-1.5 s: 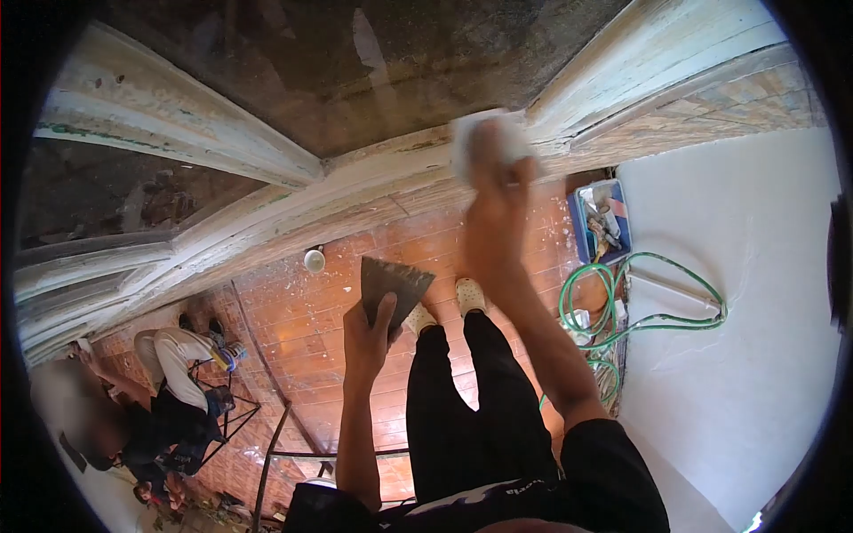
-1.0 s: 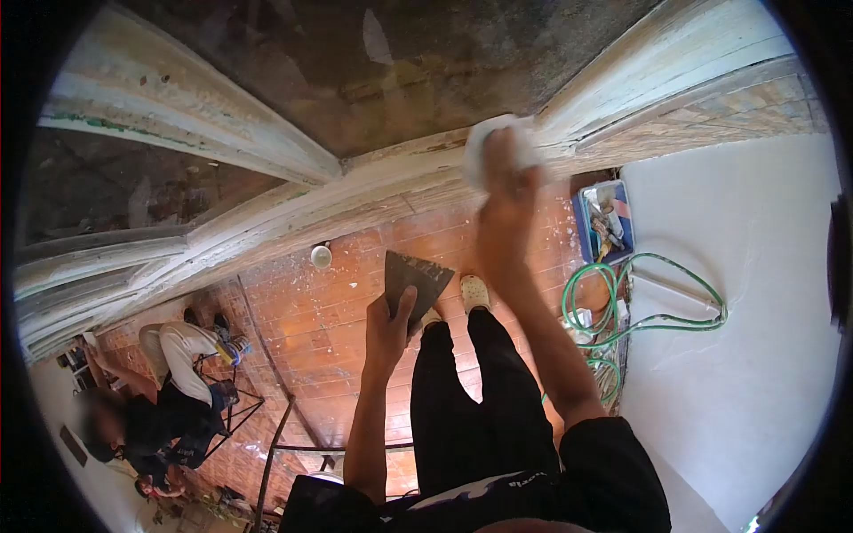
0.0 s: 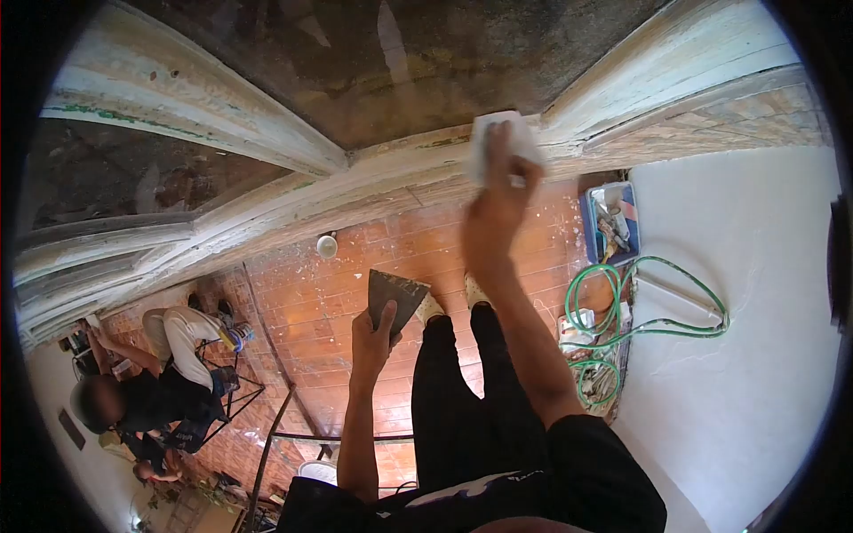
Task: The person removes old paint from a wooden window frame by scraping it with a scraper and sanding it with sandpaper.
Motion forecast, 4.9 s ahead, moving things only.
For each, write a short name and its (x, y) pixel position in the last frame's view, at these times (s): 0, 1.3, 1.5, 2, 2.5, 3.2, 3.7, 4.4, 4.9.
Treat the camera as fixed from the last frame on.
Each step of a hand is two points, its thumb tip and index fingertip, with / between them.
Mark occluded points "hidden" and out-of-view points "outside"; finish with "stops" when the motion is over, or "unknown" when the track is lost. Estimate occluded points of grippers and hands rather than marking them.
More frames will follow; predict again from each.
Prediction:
metal paint scraper: (393, 300) (403, 316) (400, 317) (406, 307) (413, 316) (415, 320) (397, 313) (424, 290) (419, 270)
sheet of sandpaper: (504, 147) (505, 165) (538, 161) (536, 143) (527, 146) (481, 153) (419, 172) (492, 167) (531, 148)
left hand: (390, 300)/(393, 323) (401, 316)/(402, 335) (399, 317)/(400, 336) (404, 309)/(405, 326) (411, 316)/(411, 332) (412, 322)/(411, 337) (399, 318)/(397, 330) (424, 294)/(416, 306) (421, 276)/(413, 280)
right hand: (484, 194)/(479, 137) (497, 190)/(488, 150) (508, 180)/(506, 144) (517, 164)/(527, 125) (523, 186)/(517, 126) (497, 186)/(487, 131) (438, 200)/(423, 150) (496, 179)/(488, 144) (516, 169)/(524, 131)

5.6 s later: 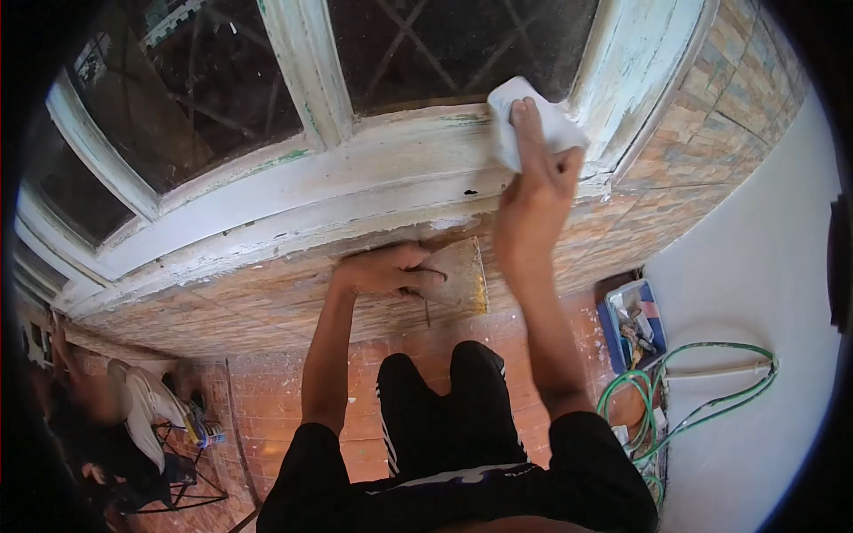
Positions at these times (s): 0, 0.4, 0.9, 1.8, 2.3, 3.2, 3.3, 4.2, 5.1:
metal paint scraper: (453, 277) (444, 276) (454, 275) (449, 279) (457, 274) (363, 262) (350, 218) (318, 219) (297, 231)
sheet of sandpaper: (530, 124) (452, 127) (488, 125) (458, 122) (497, 131) (477, 128) (477, 119) (434, 140) (479, 124)
left hand: (444, 279)/(428, 288) (436, 281)/(430, 284) (436, 283)/(441, 279) (437, 284)/(429, 289) (438, 281)/(445, 275) (364, 278)/(373, 274) (345, 234)/(360, 223) (324, 238)/(338, 222) (295, 242)/(312, 226)
right hand: (513, 176)/(501, 109) (471, 178)/(457, 112) (493, 170)/(485, 116) (462, 178)/(468, 113) (494, 169)/(494, 118) (481, 161)/(478, 116) (472, 154)/(481, 112) (435, 184)/(444, 124) (439, 160)/(457, 109)

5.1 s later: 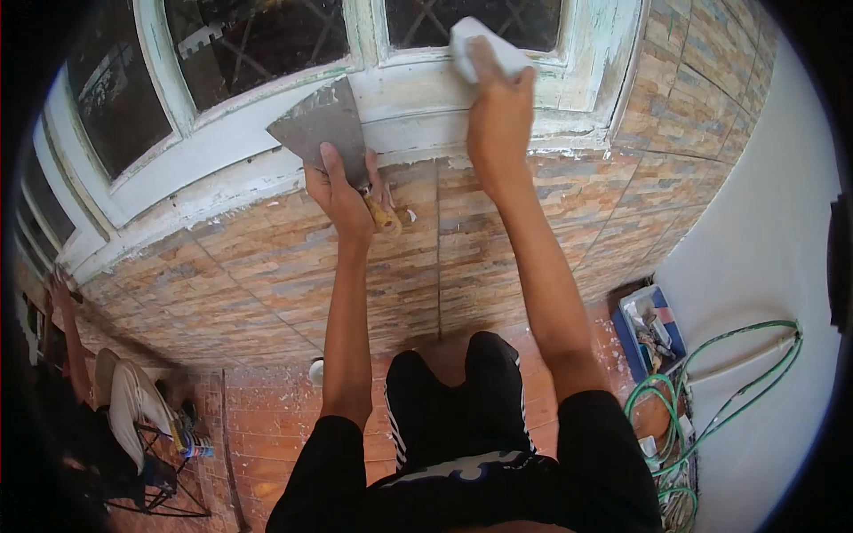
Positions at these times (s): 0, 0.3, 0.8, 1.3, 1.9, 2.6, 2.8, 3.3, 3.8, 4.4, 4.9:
metal paint scraper: (328, 133) (332, 131) (330, 137) (335, 146) (333, 148) (333, 149) (332, 149) (336, 147) (344, 139) stops
sheet of sandpaper: (488, 53) (444, 98) (461, 132) (463, 140) (466, 140) (467, 140) (468, 141) (468, 139) (456, 124) (444, 114) (449, 106)
left hand: (326, 138)/(341, 137) (330, 141)/(343, 139) (329, 149)/(338, 149) (333, 159)/(340, 152) (329, 160)/(333, 153) (331, 163)/(337, 154) (330, 164)/(337, 156) (335, 161)/(342, 154) (342, 154)/(356, 153) stops
right hand: (457, 82)/(470, 45) (446, 139)/(432, 87) (453, 147)/(459, 125) (455, 153)/(461, 131) (456, 155)/(467, 131) (456, 155)/(466, 131) (456, 157)/(466, 132) (461, 155)/(466, 129) (465, 139)/(469, 122) (457, 123)/(460, 106) (462, 113)/(469, 99)

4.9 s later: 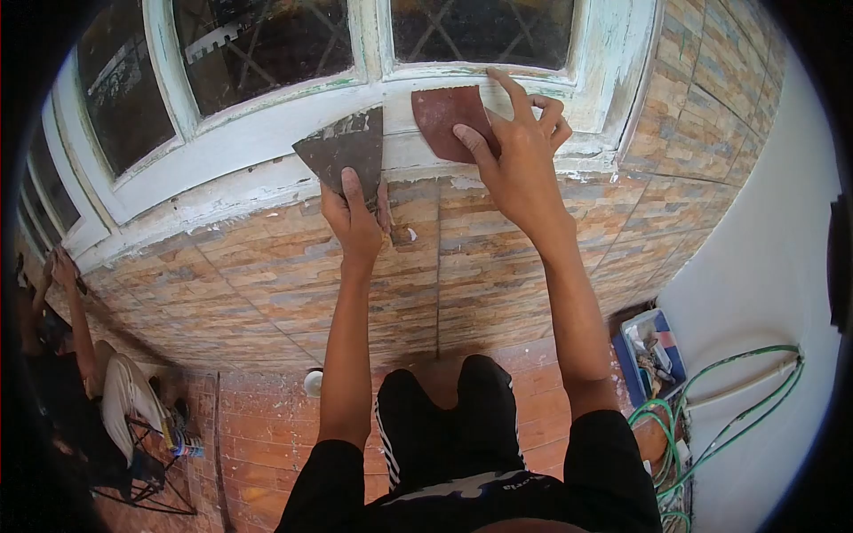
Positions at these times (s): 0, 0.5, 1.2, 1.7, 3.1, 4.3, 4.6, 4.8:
sheet of sandpaper: (453, 124) (520, 102) (447, 78) (518, 70) (478, 76) (536, 72) (515, 76) (459, 82)
left hand: (346, 170)/(361, 165) (346, 169)/(360, 165) (341, 163)/(357, 162) (330, 165)/(350, 165) (331, 160)/(353, 162) (335, 160)/(355, 164) (339, 161)/(359, 165) (344, 160)/(362, 164)
right hand: (466, 132)/(474, 117) (520, 113)/(521, 99) (441, 106)/(434, 68) (494, 103)/(496, 58) (481, 109)/(470, 67) (535, 106)/(527, 55) (515, 110)/(507, 64) (463, 110)/(449, 69)

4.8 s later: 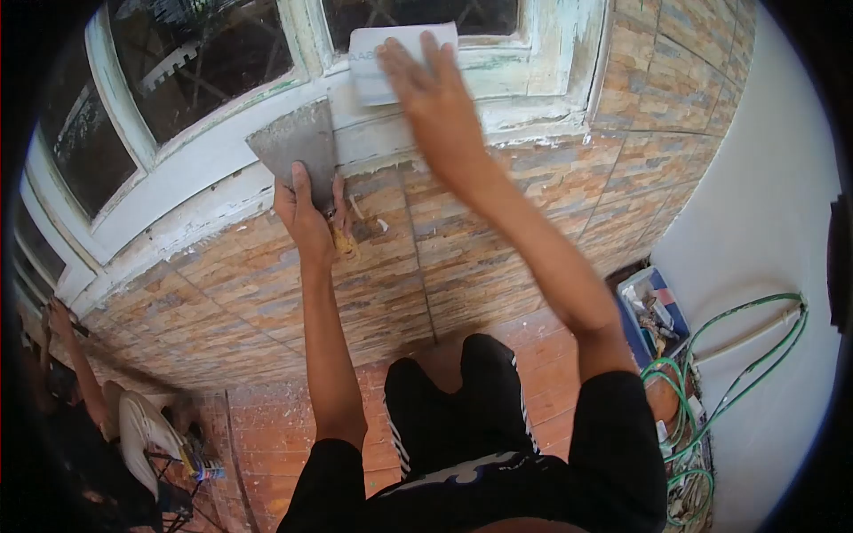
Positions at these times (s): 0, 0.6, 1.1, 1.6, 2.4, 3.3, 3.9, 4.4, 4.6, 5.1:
metal paint scraper: (300, 149) (302, 148) (301, 149) (299, 151) (300, 150) (302, 150) (379, 119) (367, 148) (371, 128) (381, 133)
sheet of sandpaper: (403, 63) (430, 59) (384, 64) (459, 43) (434, 62) (543, 299) (480, 183) stops
left hand: (296, 162)/(316, 163) (298, 164)/(316, 164) (295, 158)/(314, 157) (293, 163)/(310, 165) (297, 161)/(315, 162) (302, 162)/(317, 163) (373, 123)/(391, 138) (368, 152)/(381, 174) (370, 139)/(383, 157) (381, 141)/(393, 161)
right hand: (410, 90)/(389, 51) (458, 82)/(447, 43) (376, 94)/(374, 53) (441, 76)/(451, 34) (447, 102)/(429, 65) (542, 299)/(538, 301) (462, 187)/(471, 162) (468, 185)/(472, 165) (464, 185)/(476, 168) (466, 185)/(480, 171)

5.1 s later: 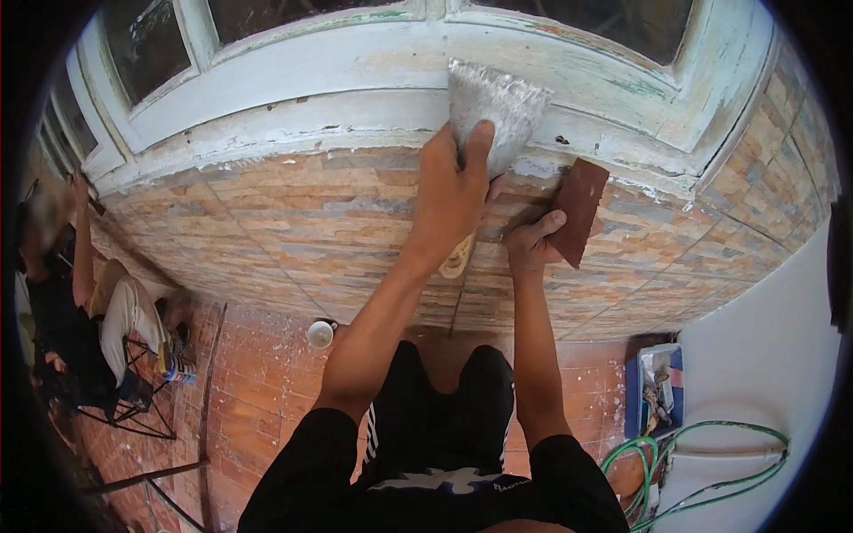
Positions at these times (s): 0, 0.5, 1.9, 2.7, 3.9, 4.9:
metal paint scraper: (490, 113) (479, 137) (409, 96) (403, 148) (353, 153) (355, 151)
sheet of sandpaper: (577, 212) (575, 212) (576, 213) (574, 204) (582, 88) (573, 65)
left hand: (490, 123)/(493, 149) (482, 142)/(487, 165) (418, 105)/(422, 123) (391, 148)/(406, 166) (340, 159)/(362, 172) (342, 157)/(365, 172)
right hand: (560, 208)/(577, 197) (558, 211)/(570, 189) (556, 211)/(574, 192) (565, 208)/(579, 194) (546, 133)/(544, 56) (555, 104)/(578, 48)

